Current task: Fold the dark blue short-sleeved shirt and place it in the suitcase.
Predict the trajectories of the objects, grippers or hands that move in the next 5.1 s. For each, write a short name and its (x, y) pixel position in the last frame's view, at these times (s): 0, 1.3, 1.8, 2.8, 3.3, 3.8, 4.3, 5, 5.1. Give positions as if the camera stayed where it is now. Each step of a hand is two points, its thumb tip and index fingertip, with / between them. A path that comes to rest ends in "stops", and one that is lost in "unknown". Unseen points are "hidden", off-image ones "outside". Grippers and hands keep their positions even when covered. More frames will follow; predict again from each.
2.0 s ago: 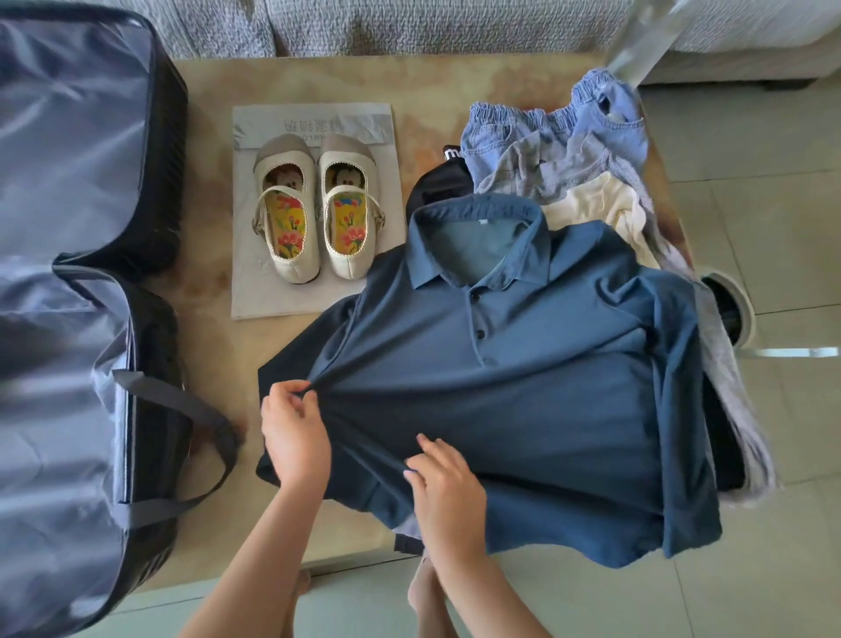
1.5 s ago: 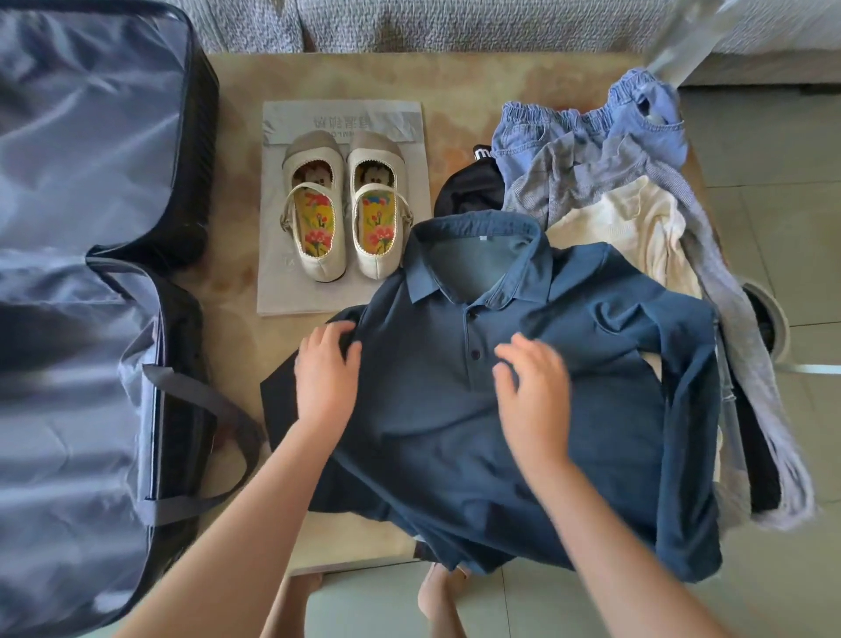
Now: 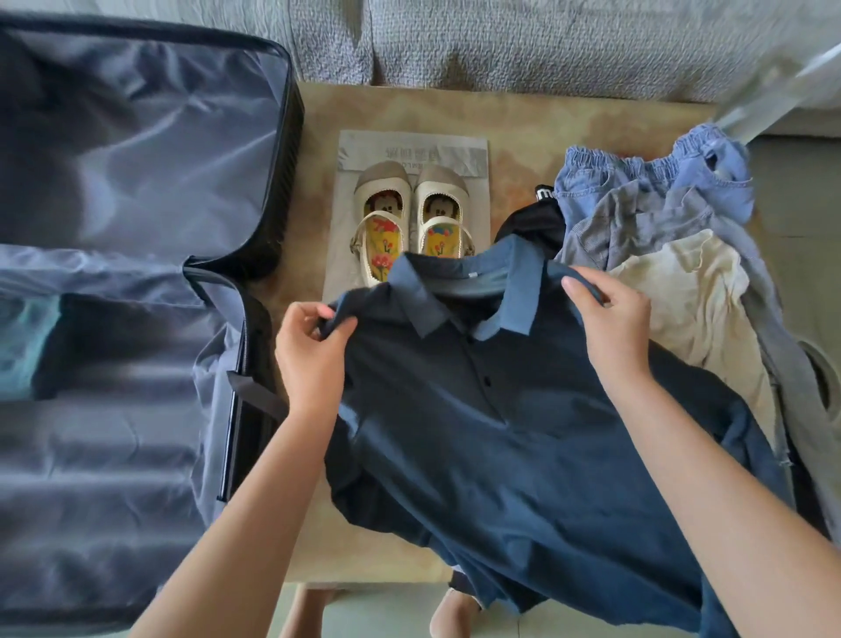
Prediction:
dark blue polo shirt: (526, 441) (507, 425) (512, 426) (476, 417) (472, 418) (467, 420) (460, 414) (458, 413) (454, 411)
left hand: (353, 319)/(333, 319) (406, 510)/(393, 492) (456, 532)/(447, 516) (356, 563)/(329, 538) (370, 424)/(360, 423) (359, 416)/(349, 421) (331, 437)/(325, 406) (397, 430)/(363, 375) (394, 426)/(356, 367)
right hand: (567, 279)/(568, 262) (472, 540)/(477, 532) (516, 509)/(513, 512) (415, 574)/(407, 556) (512, 467)/(534, 423) (502, 486)/(520, 437) (498, 486)/(514, 437) (594, 328)/(611, 329) (628, 299)/(641, 314)

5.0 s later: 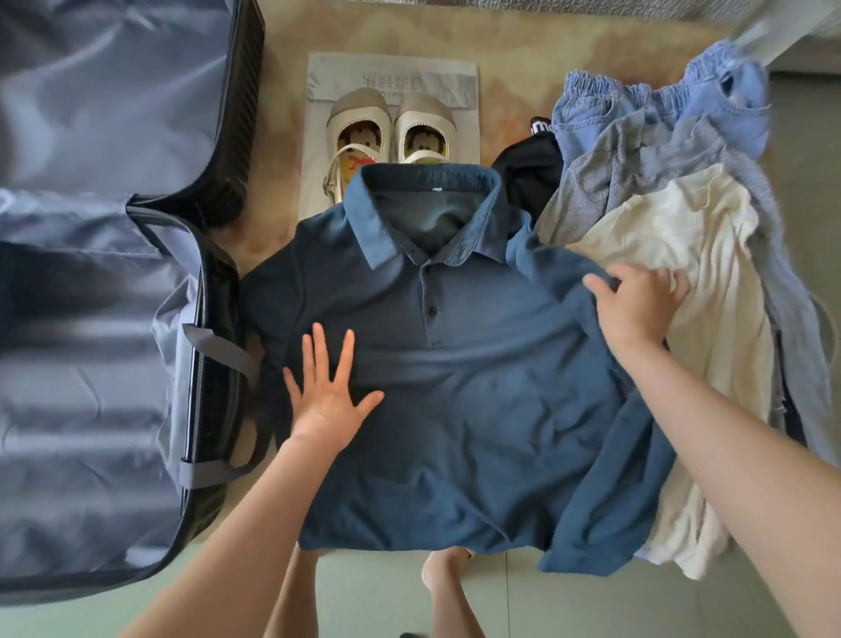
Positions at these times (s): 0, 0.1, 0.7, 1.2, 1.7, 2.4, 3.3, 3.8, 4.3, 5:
dark blue polo shirt: (447, 368) (442, 366) (440, 362) (443, 362) (439, 348) (439, 355) (439, 355) (441, 363) (444, 364) (442, 356)
left hand: (381, 386)/(344, 329) (378, 382)/(336, 320) (396, 339)/(370, 290) (315, 212)/(327, 185) (317, 176)/(314, 167) (388, 317)/(392, 289) (524, 463)/(514, 437) (532, 458)/(527, 456) (472, 428)/(465, 426) (368, 297)/(358, 297)
right hand: (592, 274)/(610, 276) (631, 241)/(643, 259) (551, 223)/(578, 212) (514, 195)/(520, 190) (526, 159)/(541, 154) (586, 338)/(612, 312) (613, 498)/(611, 468) (580, 499)/(594, 499) (601, 411)/(597, 375) (565, 241)/(589, 232)

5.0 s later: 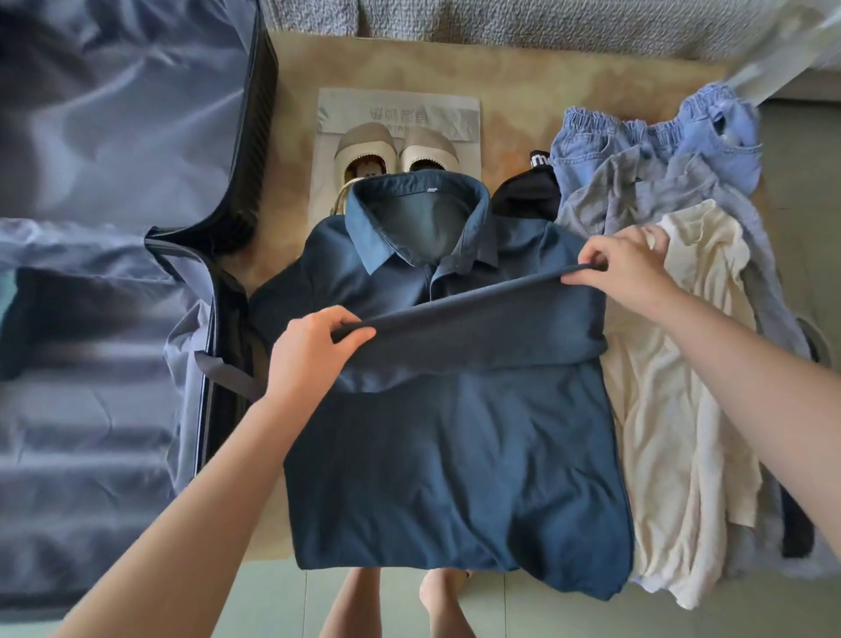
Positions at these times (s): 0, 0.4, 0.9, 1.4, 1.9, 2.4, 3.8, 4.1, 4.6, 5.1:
dark blue polo shirt: (440, 381) (446, 374) (443, 371) (445, 377) (445, 377) (445, 377) (454, 370) (453, 370) (446, 380) (458, 380)
left hand: (370, 327)/(360, 327) (347, 258)/(335, 259) (342, 259)/(339, 244) (368, 323)/(369, 286) (345, 462)/(302, 426) (325, 454)/(310, 425) (329, 459)/(306, 444) (310, 432)/(302, 420) (332, 361)/(335, 347) (332, 384)/(347, 342)
right hand: (561, 273)/(584, 265) (570, 230)/(579, 239) (579, 241)/(583, 226) (470, 306)/(496, 270) (401, 433)/(393, 398) (402, 439)/(385, 407) (388, 394)/(385, 394) (383, 398)/(382, 398) (371, 434)/(346, 364) (449, 361)/(440, 353)

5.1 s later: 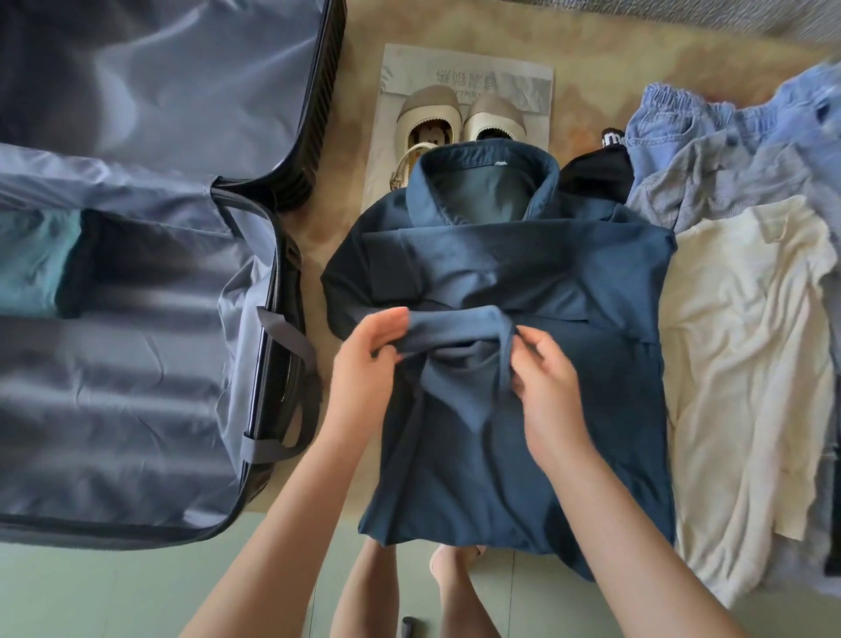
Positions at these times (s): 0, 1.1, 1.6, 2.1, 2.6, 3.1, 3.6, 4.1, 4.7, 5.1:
dark blue polo shirt: (506, 362) (504, 360) (499, 356) (502, 354) (502, 351) (503, 351) (498, 346) (494, 343) (485, 344) (492, 356)
left hand: (388, 353)/(406, 312) (366, 233)/(357, 234) (344, 227)/(340, 226) (371, 225)/(366, 221) (349, 221)/(356, 209) (397, 328)/(375, 298) (342, 334)/(335, 316) (347, 355)/(332, 305) (392, 346)/(366, 312) (384, 328)/(363, 295)
right hand: (509, 341)/(500, 332) (593, 314)/(577, 301) (526, 300)/(559, 274) (547, 325)/(547, 320) (602, 234)/(596, 236) (548, 230)/(550, 218) (335, 234)/(352, 210) (318, 239)/(333, 229) (330, 227)/(323, 213) (429, 329)/(424, 292)

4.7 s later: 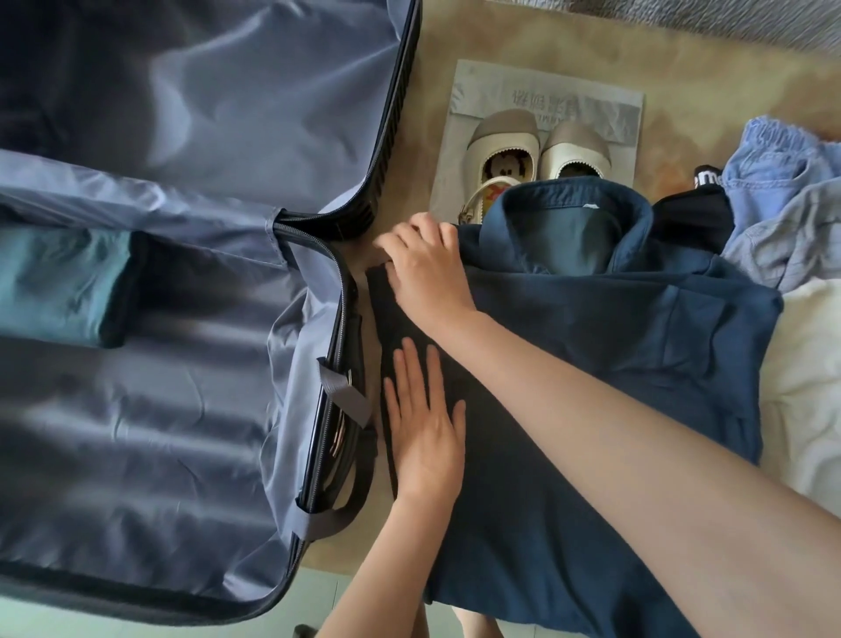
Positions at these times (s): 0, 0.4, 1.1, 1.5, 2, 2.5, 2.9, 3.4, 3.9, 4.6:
dark blue polo shirt: (565, 414) (566, 423) (566, 423) (566, 423) (575, 427) (577, 424) (588, 426) (593, 430) (617, 434) (614, 429)
left hand: (452, 400)/(423, 357) (443, 377)/(420, 338) (441, 330)/(417, 275) (436, 328)/(425, 281) (408, 314)/(362, 295) (409, 283)/(409, 305) (408, 279)/(399, 304) (421, 273)/(420, 281) (567, 277)/(559, 257) (530, 258)/(532, 231)
right hand: (393, 265)/(387, 250) (493, 382)/(490, 340) (595, 388)/(616, 343) (605, 396)/(615, 357) (430, 497)/(454, 451) (391, 532)/(399, 532) (376, 513)/(425, 499) (417, 516)/(436, 502) (502, 508)/(503, 495) (536, 506)/(545, 476)

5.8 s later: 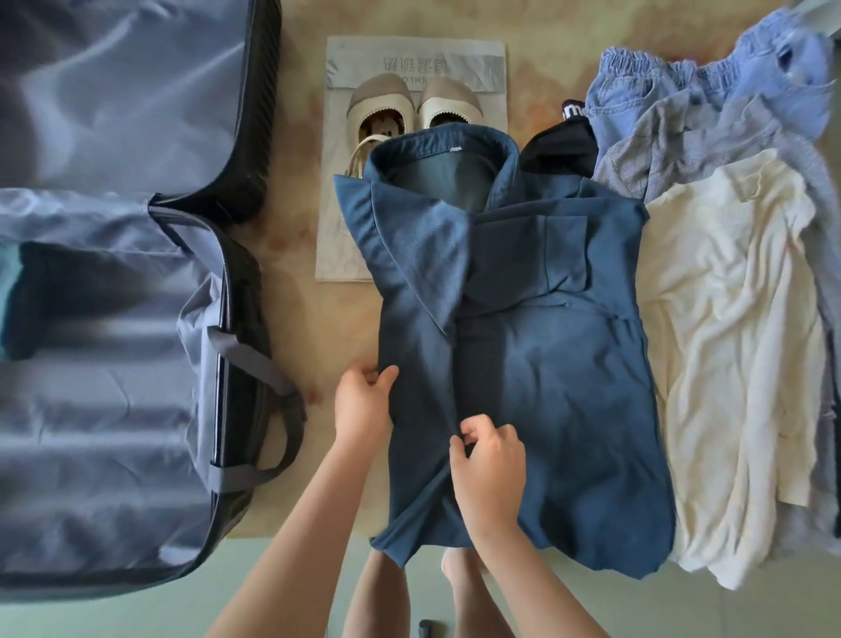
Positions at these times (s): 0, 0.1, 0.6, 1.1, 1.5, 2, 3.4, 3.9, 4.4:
left hand: (390, 363)/(379, 362) (382, 363)/(377, 365) (372, 263)/(357, 263) (371, 216)/(352, 226) (365, 292)/(355, 291) (402, 508)/(387, 494) (401, 452)/(380, 434) (379, 406)/(365, 394) (391, 284)/(364, 276)
right hand: (455, 440)/(459, 435) (463, 440)/(468, 431) (436, 255)/(466, 245) (461, 225)/(470, 233) (451, 312)/(474, 300) (415, 475)/(440, 487) (451, 429)/(466, 413) (445, 389)/(469, 373) (437, 310)/(451, 319)

